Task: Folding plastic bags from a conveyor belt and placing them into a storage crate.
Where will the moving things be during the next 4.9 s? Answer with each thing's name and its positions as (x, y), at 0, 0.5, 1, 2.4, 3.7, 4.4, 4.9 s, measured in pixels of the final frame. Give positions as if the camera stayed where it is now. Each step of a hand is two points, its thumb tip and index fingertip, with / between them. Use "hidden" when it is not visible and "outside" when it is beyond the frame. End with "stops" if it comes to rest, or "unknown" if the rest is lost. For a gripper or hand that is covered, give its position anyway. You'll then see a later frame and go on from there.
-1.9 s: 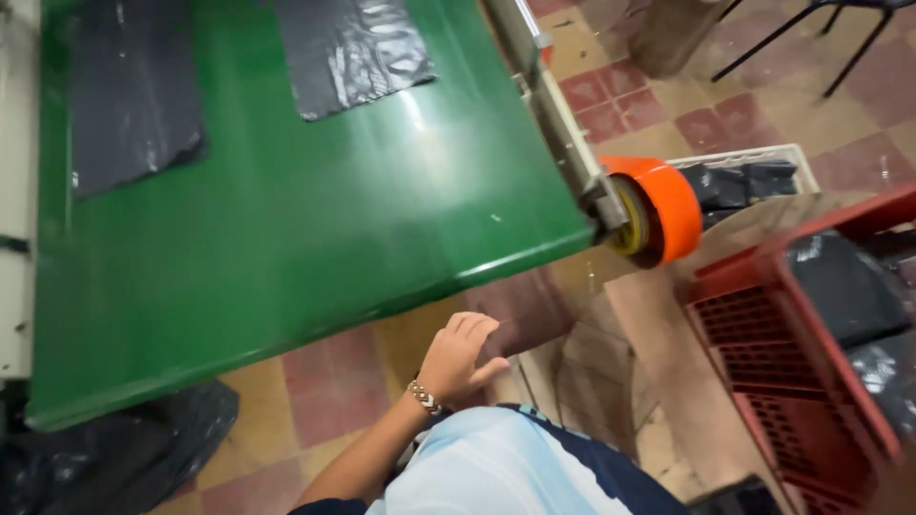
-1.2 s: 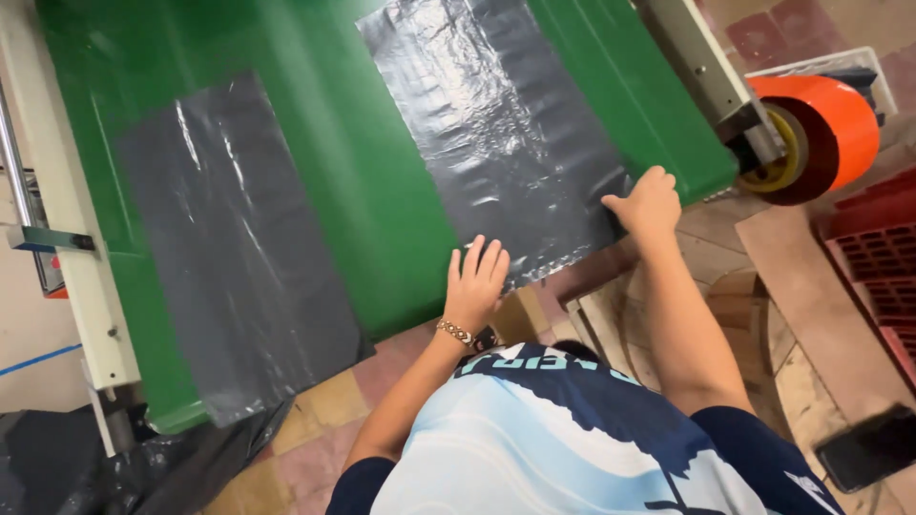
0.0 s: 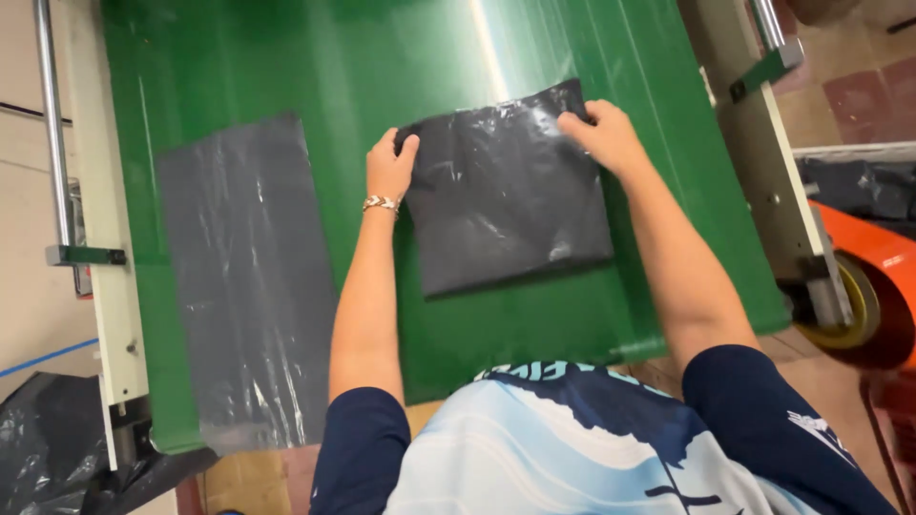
dark gray plastic bag: (508, 193) (508, 182) (498, 178) (489, 230) (531, 241) (511, 246) (511, 246)
dark gray plastic bag: (250, 283) (250, 283) (250, 283) (250, 283) (250, 283) (260, 299) (251, 242)
left hand: (413, 136)/(407, 137) (417, 141)/(411, 145) (443, 165)/(474, 174) (462, 289)/(448, 249) (494, 235)/(472, 226) (288, 339)/(265, 314) (114, 260)/(192, 279)
right hand: (558, 122)/(574, 127) (545, 121)/(560, 82) (546, 110)/(545, 89) (546, 225)/(563, 173) (579, 291)/(585, 271) (314, 418)/(297, 417) (249, 258)/(254, 248)

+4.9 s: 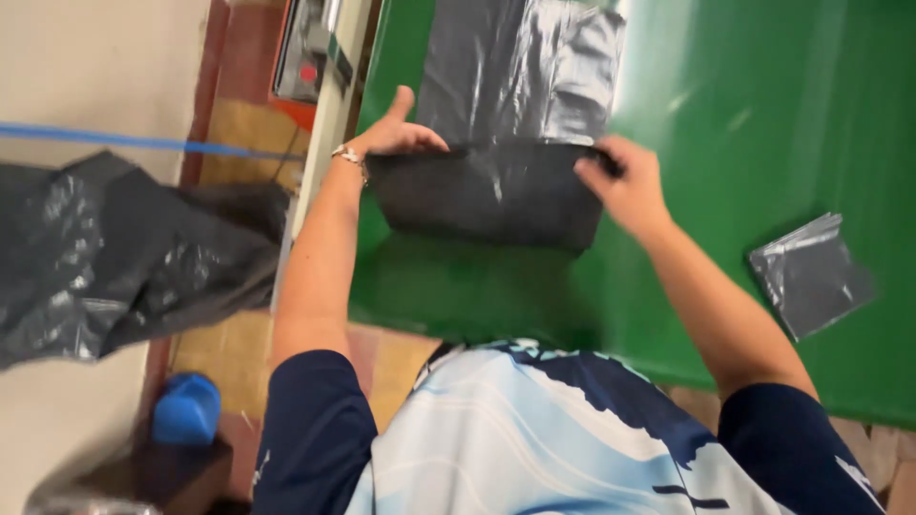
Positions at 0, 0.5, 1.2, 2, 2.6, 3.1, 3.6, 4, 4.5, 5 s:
dark gray plastic bag: (504, 136) (515, 98) (515, 85) (527, 108) (516, 92) (504, 131) (508, 132) (508, 132) (506, 153) (509, 186)
left hand: (405, 89)/(445, 149) (429, 87)/(419, 100) (524, 110)/(525, 90) (370, 49)/(433, 66) (565, 56)/(569, 93) (382, 70)/(413, 86) (526, 129)/(515, 86) (451, 177)/(444, 118) (453, 223)/(447, 215) (470, 177)/(463, 183)
right hand: (578, 164)/(587, 155) (600, 25)/(606, 33) (595, 28)/(591, 11) (607, 30)/(616, 28) (595, 26)/(603, 15) (582, 161)/(578, 159) (509, 132)/(525, 89) (560, 139)/(606, 95) (459, 226)/(458, 192) (529, 219)/(520, 217)

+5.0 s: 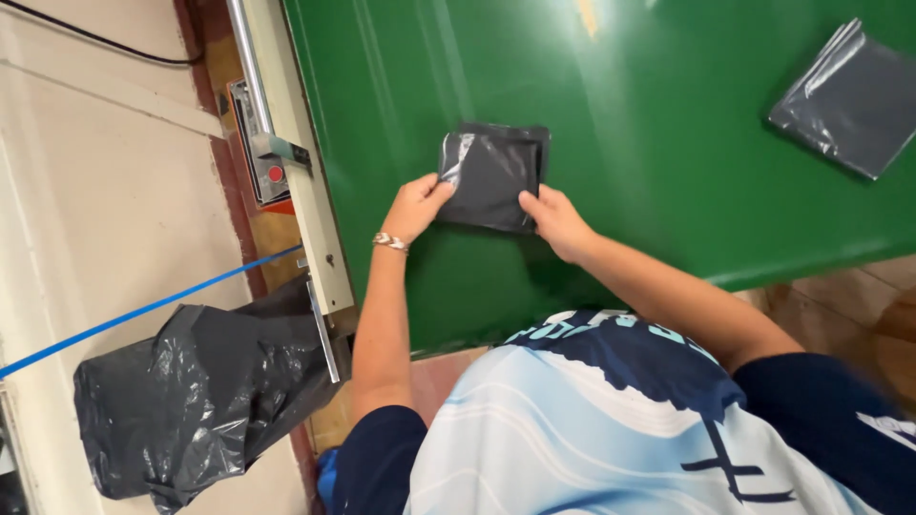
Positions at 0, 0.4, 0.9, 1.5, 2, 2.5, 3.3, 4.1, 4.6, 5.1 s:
dark gray plastic bag: (492, 176) (494, 170) (705, 140) (851, 107) outside outside outside outside stops
left hand: (450, 187)/(448, 195) (465, 161)/(439, 162) (684, 138)/(656, 128) (829, 64)/(791, 74) outside outside outside outside (794, 408)/(779, 392) (715, 373)/(705, 355)
right hand: (523, 198)/(514, 200) (518, 170)/(512, 172) (716, 161)/(759, 118) outside outside outside outside outside outside (855, 304)/(877, 291)

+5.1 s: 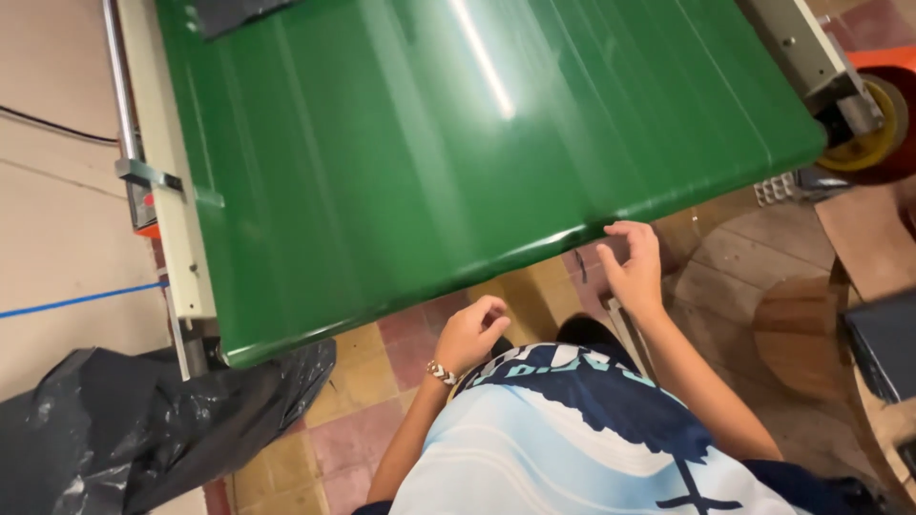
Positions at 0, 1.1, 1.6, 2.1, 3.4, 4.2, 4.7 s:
dark gray plastic bag: hidden (583, 95) (583, 103) (549, 17) (532, 16) (559, 42) (559, 39)
left hand: (508, 320)/(504, 308) (648, 155)/(629, 106) (659, 188)/(650, 127) (495, 19)/(529, 54) (573, 47)/(560, 20) (476, 53)/(476, 53) (559, 52)/(536, 20)
right hand: (601, 247)/(608, 232) (667, 165)/(710, 129) (675, 154)/(707, 166) outside outside (633, 30)/(626, 21) (534, 45)/(539, 5)

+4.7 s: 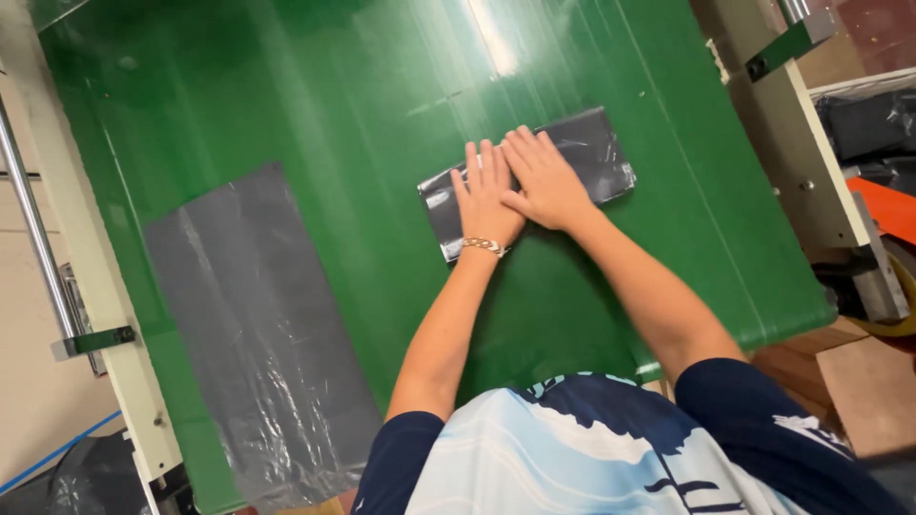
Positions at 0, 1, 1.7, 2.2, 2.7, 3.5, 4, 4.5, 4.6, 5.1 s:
dark gray plastic bag: (527, 182) (568, 213) (561, 210) stops
dark gray plastic bag: (265, 336) (265, 336) (265, 336) (286, 358) (289, 329) (307, 240) (278, 249) (298, 279) stops
left hand: (528, 189)/(500, 152) (496, 189)/(524, 212) (500, 278)/(472, 259) (356, 490)/(317, 461) (236, 479)/(233, 463) (158, 230)/(140, 228) (89, 285)/(191, 264) (172, 305)/(177, 294) (176, 311)/(151, 303) (223, 301)/(201, 275)
right hand: (495, 196)/(502, 145) (583, 271)/(570, 268) (587, 285)/(586, 263) (404, 458)/(343, 472) (343, 448)/(332, 444) (269, 189)/(268, 155) (232, 207)/(223, 201) (289, 308)/(281, 313) (283, 325)/(279, 314) (253, 284)/(244, 250)

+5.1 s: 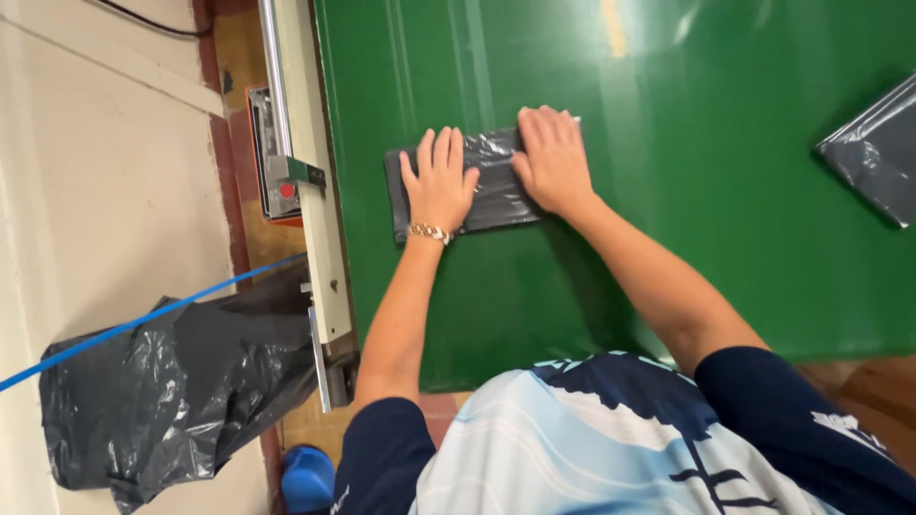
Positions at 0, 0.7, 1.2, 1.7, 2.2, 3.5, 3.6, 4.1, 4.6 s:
dark gray plastic bag: (487, 179) (478, 184) (497, 180) (530, 224) (531, 221) (875, 151) (868, 150) outside outside
left hand: (476, 166)/(457, 130) (384, 160)/(370, 148) (447, 243)/(444, 247) (469, 195)/(495, 228) (513, 213)/(483, 207) (890, 114)/(862, 95) (883, 118)/(856, 91) outside outside
right hand: (512, 154)/(521, 111) (539, 141)/(543, 119) (478, 261)/(459, 226) (558, 263)/(553, 273) (550, 237)/(545, 236) outside outside outside outside

